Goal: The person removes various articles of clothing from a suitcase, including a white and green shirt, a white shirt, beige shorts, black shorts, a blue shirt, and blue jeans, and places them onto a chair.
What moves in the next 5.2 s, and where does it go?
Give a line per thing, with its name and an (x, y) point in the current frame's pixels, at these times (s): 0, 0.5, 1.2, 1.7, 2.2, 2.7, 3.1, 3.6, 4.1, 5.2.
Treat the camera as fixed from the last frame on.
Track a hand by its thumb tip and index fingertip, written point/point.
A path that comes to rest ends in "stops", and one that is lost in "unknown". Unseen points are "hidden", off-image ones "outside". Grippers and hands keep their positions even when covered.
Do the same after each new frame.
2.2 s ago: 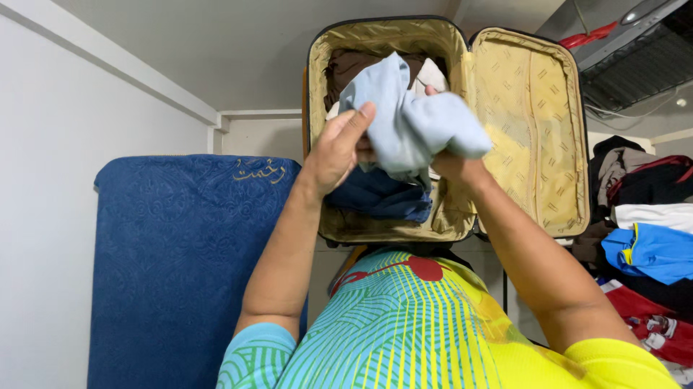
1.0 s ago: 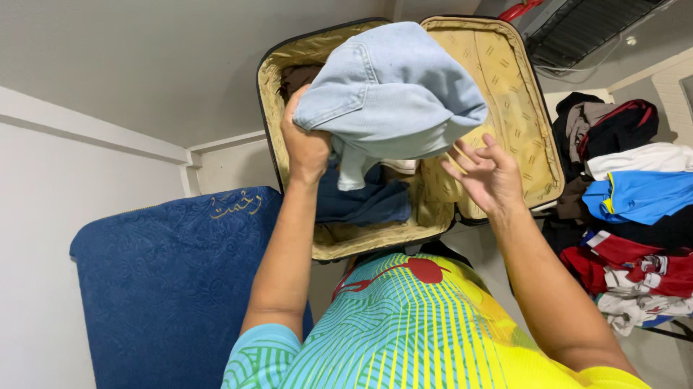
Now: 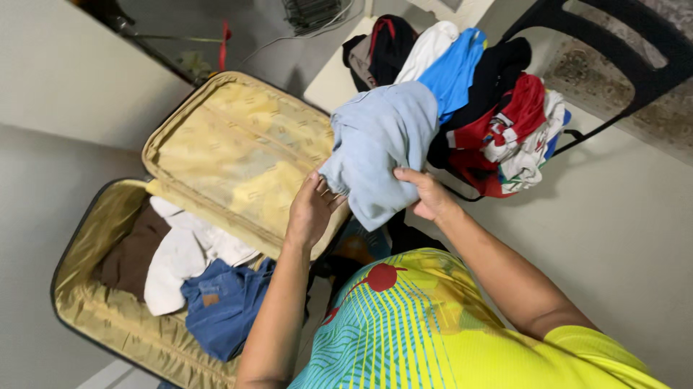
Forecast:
light blue denim garment: (381, 149) (483, 105) (455, 53) stops
blue jeans with leather patch: (224, 306) (224, 306) (224, 306) (224, 306) (224, 306) (196, 326) (187, 330) (178, 320) (183, 316) (176, 294)
left hand: (313, 174)/(330, 161) (374, 153)/(370, 148) (362, 163)/(356, 155) (332, 165)/(326, 158) (240, 254)/(235, 248) (238, 308)/(230, 299) (185, 323)/(189, 315) (114, 383)/(100, 387) (186, 346)/(156, 349) (106, 343)/(90, 335)
right hand: (399, 173)/(385, 164) (498, 110)/(488, 105) (476, 90)/(480, 91) (418, 129)/(417, 128) (287, 204)/(284, 200) (233, 306)/(223, 288) (229, 322)/(212, 286) (216, 320)/(199, 284) (185, 317)/(175, 306) (162, 238)/(159, 225)

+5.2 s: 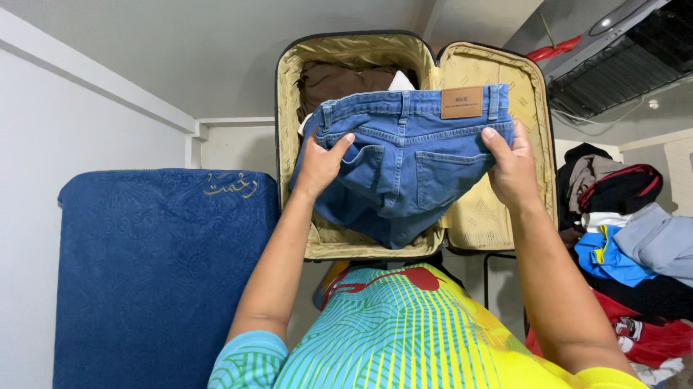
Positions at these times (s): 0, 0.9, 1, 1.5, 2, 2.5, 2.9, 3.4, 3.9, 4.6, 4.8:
blue jeans with leather patch: (403, 162) (400, 166) (402, 167) (402, 168) (400, 168) (402, 165) (401, 168) (401, 153) (485, 129) (389, 116) (407, 131)
left hand: (352, 136)/(347, 118) (366, 151)/(349, 118) (384, 181)/(350, 121) (365, 159)/(351, 129) (356, 157)/(348, 131) (368, 157)/(360, 128) (373, 159)/(366, 128) (425, 180)/(410, 128) (384, 177)/(394, 160) (345, 109)/(363, 108) (409, 128)/(400, 109)
right hand: (489, 131)/(492, 121) (449, 166)/(451, 149) (455, 164)/(457, 148) (438, 173)/(449, 152) (446, 167)/(450, 153) (446, 167)/(445, 154) (442, 167)/(441, 152) (414, 178)/(416, 155) (562, 106)/(535, 85) (395, 190)/(455, 113) (385, 163)/(408, 123)

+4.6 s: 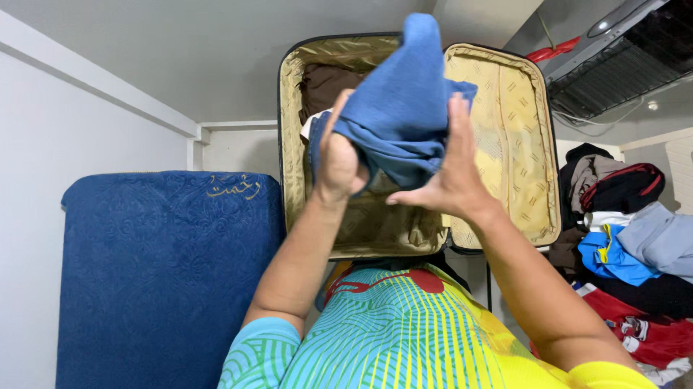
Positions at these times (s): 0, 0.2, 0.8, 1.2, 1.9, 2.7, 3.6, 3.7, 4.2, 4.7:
blue jeans with leather patch: (398, 113) (416, 129) (619, 169) outside outside outside (626, 292) stops
white towel: (312, 126) (312, 126) (312, 126) (312, 126) (312, 126) (312, 126) (312, 126) (312, 126) (349, 109) (350, 134)
left hand: (353, 107)/(371, 107) (416, 126)/(407, 107) (527, 234)/(526, 153) outside (619, 254)/(622, 226) (594, 224)/(593, 211) (383, 164)/(384, 153) (384, 172)/(386, 159) (385, 170)/(384, 164) (345, 176)/(354, 174)
right hand: (402, 188)/(463, 110) (392, 162)/(414, 122) (595, 183)/(565, 160) (692, 289)/outside outside (648, 276)/(681, 277) (428, 185)/(429, 169) (408, 191)/(408, 176) (400, 204)/(405, 181) (401, 182)/(400, 159)

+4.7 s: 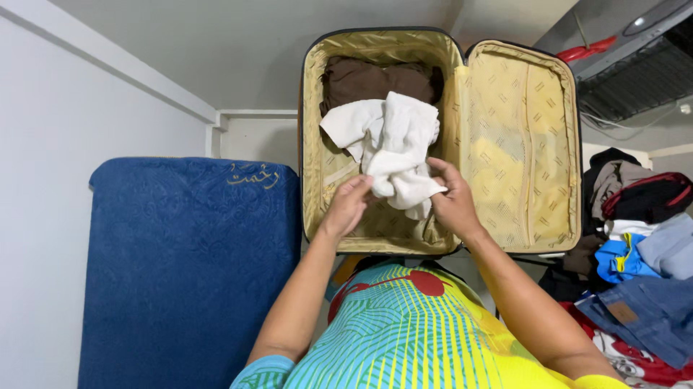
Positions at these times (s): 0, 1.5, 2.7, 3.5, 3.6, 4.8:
white towel: (392, 146) (426, 162) (450, 164) (436, 160) (443, 163) (548, 264)
left hand: (369, 180)/(378, 178) (319, 173)/(303, 159) (341, 143)/(341, 135) (360, 184)/(345, 142) (393, 193)/(378, 145) (534, 235)/(543, 230)
right hand: (426, 188)/(426, 164) (552, 156)/(568, 131) (591, 174)/(591, 179) (454, 151)/(458, 127) (463, 148)/(468, 116) (611, 309)/(576, 265)

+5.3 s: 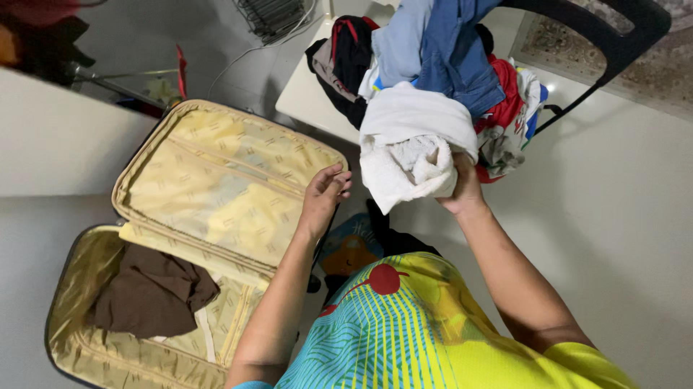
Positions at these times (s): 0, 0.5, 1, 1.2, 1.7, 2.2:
white towel: (414, 143) (439, 87) outside outside (416, 16) (393, 48)
left hand: (340, 181)/(342, 168) (333, 161)/(334, 155) (323, 162)/(324, 157) (320, 168)/(320, 163) stops
right hand: (450, 152)/(432, 140) (464, 100)/(459, 81) outside outside (420, 42)/(440, 39) (408, 85)/(428, 66)

